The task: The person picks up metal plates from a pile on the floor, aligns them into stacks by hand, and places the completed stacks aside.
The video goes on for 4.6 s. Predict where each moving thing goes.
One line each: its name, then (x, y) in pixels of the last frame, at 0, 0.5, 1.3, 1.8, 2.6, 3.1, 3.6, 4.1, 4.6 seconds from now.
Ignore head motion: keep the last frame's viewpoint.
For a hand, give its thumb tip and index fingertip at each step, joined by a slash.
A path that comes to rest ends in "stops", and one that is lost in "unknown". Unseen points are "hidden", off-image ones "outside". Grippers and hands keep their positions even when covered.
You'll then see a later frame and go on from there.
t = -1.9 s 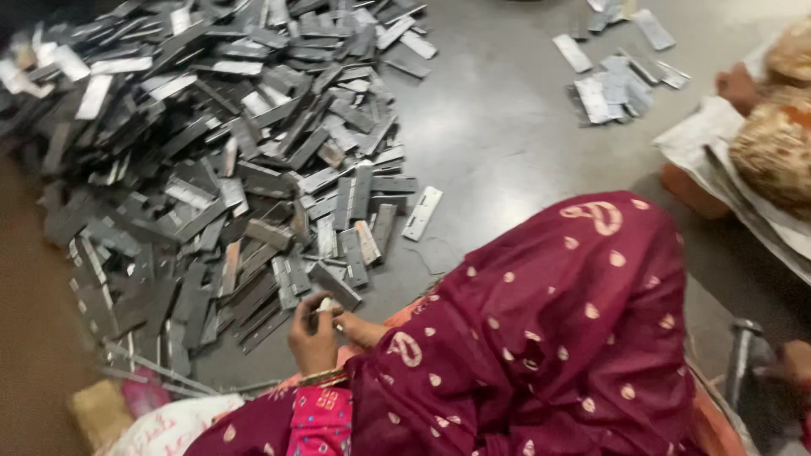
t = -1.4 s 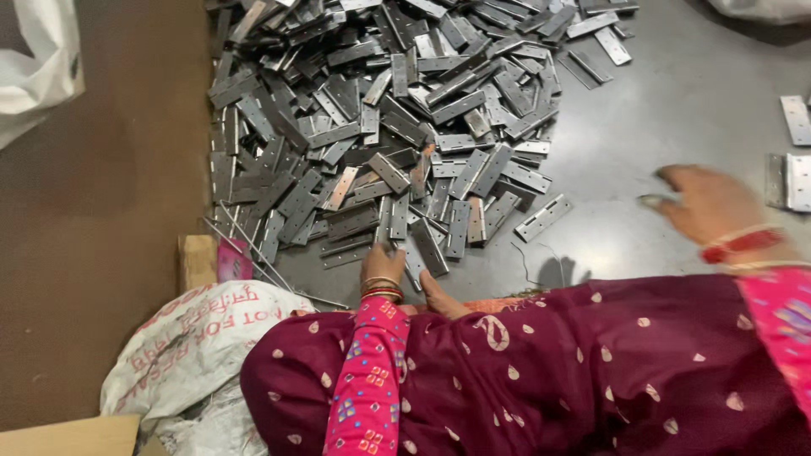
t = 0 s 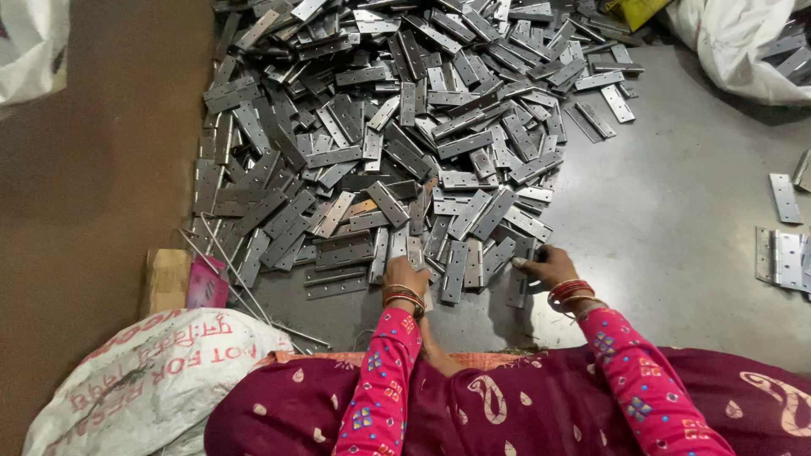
stack of metal hinge plates: hidden (474, 263) (481, 252) (479, 264) (487, 262) (527, 256) outside outside hidden
left hand: (431, 268)/(412, 264) (473, 275)/(444, 259) (465, 279)/(453, 236) (471, 280)/(460, 250) (478, 272)/(464, 247) (519, 274)/(507, 238) (486, 263)/(478, 239) (427, 263)/(406, 249) (430, 270)/(402, 253)
right hand: (514, 260)/(526, 261) (478, 259)/(491, 264) (481, 276)/(499, 235) (483, 276)/(482, 258) (489, 255)/(489, 265) (538, 238)/(526, 241) outside (535, 227)/(560, 210) (491, 252)/(516, 234)

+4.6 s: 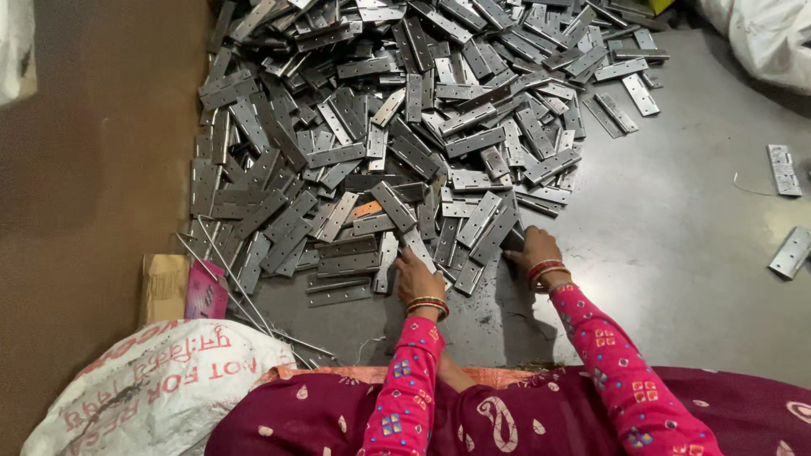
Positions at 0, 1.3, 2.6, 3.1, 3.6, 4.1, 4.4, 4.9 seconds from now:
stack of metal hinge plates: hidden (482, 253) (493, 257) (481, 263) (485, 273) (501, 264) (486, 268) (490, 273)
left hand: (437, 272)/(408, 254) (478, 273)/(450, 257) (479, 271)/(479, 239) (475, 281)/(468, 258) (477, 297)/(476, 260) (472, 288)/(476, 243) (472, 280)/(474, 251) (492, 294)/(483, 259)
right hand: (501, 254)/(528, 235) (492, 260)/(498, 259) (502, 275)/(503, 244) (488, 283)/(486, 249) (477, 300)/(478, 264) (491, 284)/(496, 246) (476, 281)/(486, 251) (482, 298)/(491, 255)

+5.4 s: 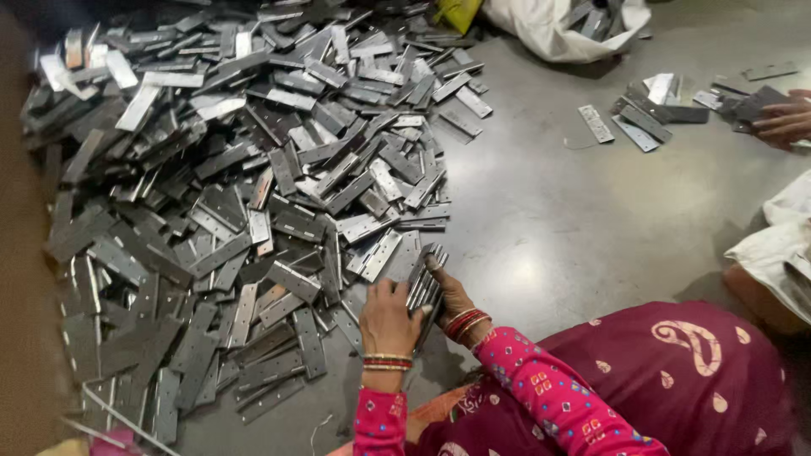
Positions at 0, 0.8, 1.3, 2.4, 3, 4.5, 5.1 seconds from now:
stack of metal hinge plates: (424, 285) (658, 160) stops
left hand: (427, 305)/(407, 284) (388, 323)/(367, 311) (382, 320)/(349, 317) (321, 299)/(311, 291) (294, 324)/(281, 316) (384, 278)/(368, 258) (354, 285)/(352, 280)
right hand: (432, 259)/(421, 269) (522, 184)/(529, 185) (436, 300)/(443, 284) (425, 268)/(427, 272) (423, 278)/(423, 282) (430, 259)/(428, 259) (430, 254)/(428, 255)

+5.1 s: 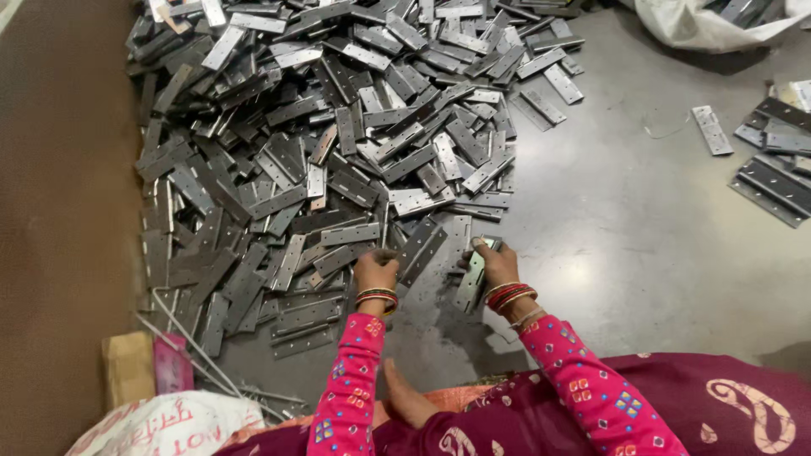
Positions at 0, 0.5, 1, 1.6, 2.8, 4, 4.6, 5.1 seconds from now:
left hand: (396, 255)/(394, 250) (415, 262)/(413, 251) (438, 287)/(405, 262) (432, 283)/(420, 276) (337, 313)/(300, 307) unknown
right hand: (477, 240)/(475, 241) (479, 241)/(479, 241) (481, 233)/(489, 233) (477, 239)/(478, 239) (478, 237)/(479, 238) (466, 231)/(483, 216) (442, 249)/(456, 233) (412, 276)/(427, 260)

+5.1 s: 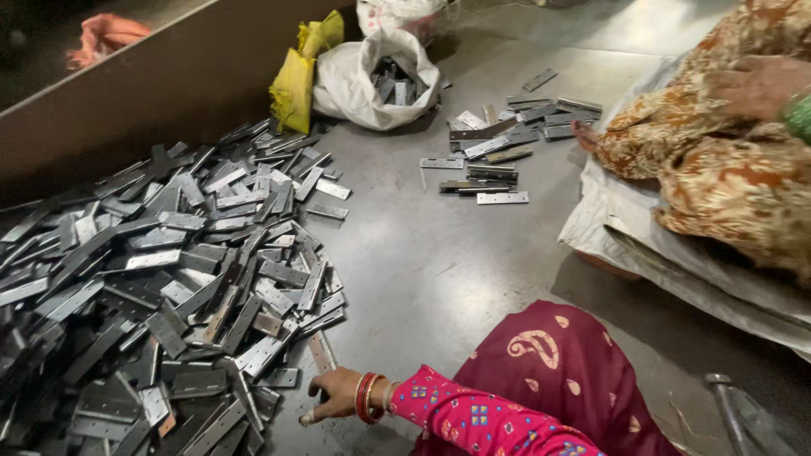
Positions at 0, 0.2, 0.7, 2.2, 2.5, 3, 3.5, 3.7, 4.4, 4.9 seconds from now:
dark metal hinge plate: hidden (273, 438) (442, 291) hidden hidden hidden hidden hidden hidden hidden
shiny metal hinge plate: hidden hidden hidden outside outside (298, 450) stops
right hand: (302, 421)/(313, 393) (304, 438)/(310, 428) (429, 261)/(441, 257) (397, 360)/(398, 341) (396, 354)/(397, 336) (396, 349)/(395, 332) (387, 364)/(386, 347) (381, 380)/(379, 364) (373, 399)/(369, 384) (383, 377)/(377, 364)

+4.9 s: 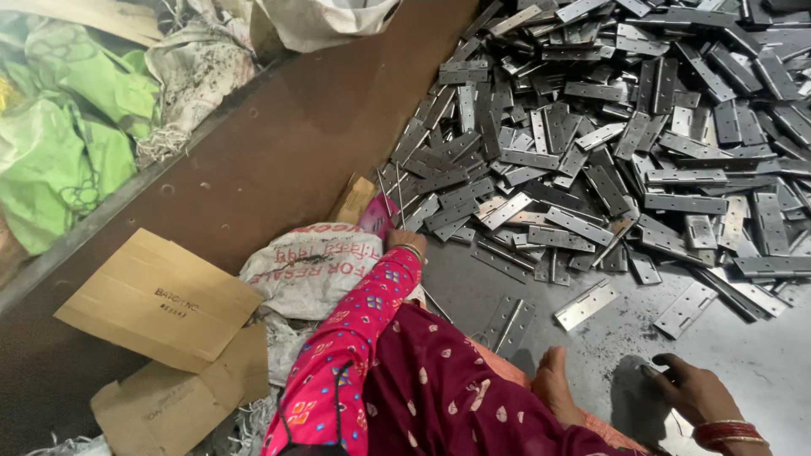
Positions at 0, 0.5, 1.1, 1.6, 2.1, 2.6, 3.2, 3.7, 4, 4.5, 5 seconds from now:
long thin metal rods: (393, 203) (391, 207) (436, 181) (643, 334) (710, 246) (732, 196) (706, 365) (685, 166) (651, 167) (646, 303) (630, 239)
left hand: (425, 264)/(416, 248) (421, 238)/(418, 238) (456, 221)/(462, 212) (632, 273)/(640, 263) (607, 283)/(608, 268) (623, 293)/(618, 276) (607, 310)/(603, 291) (601, 305)/(592, 281) (608, 306)/(594, 284) (581, 291)/(573, 273) (528, 313)/(521, 303)
right hand: (647, 369)/(653, 356) (645, 366)/(651, 350) (643, 349)/(655, 336) (670, 340)/(625, 331) (693, 307)/(706, 293) (706, 261)/(731, 231) outside/(728, 452) (674, 215)/(693, 189) (644, 235)/(660, 204) (653, 423)/(675, 386) (621, 327)/(650, 293)

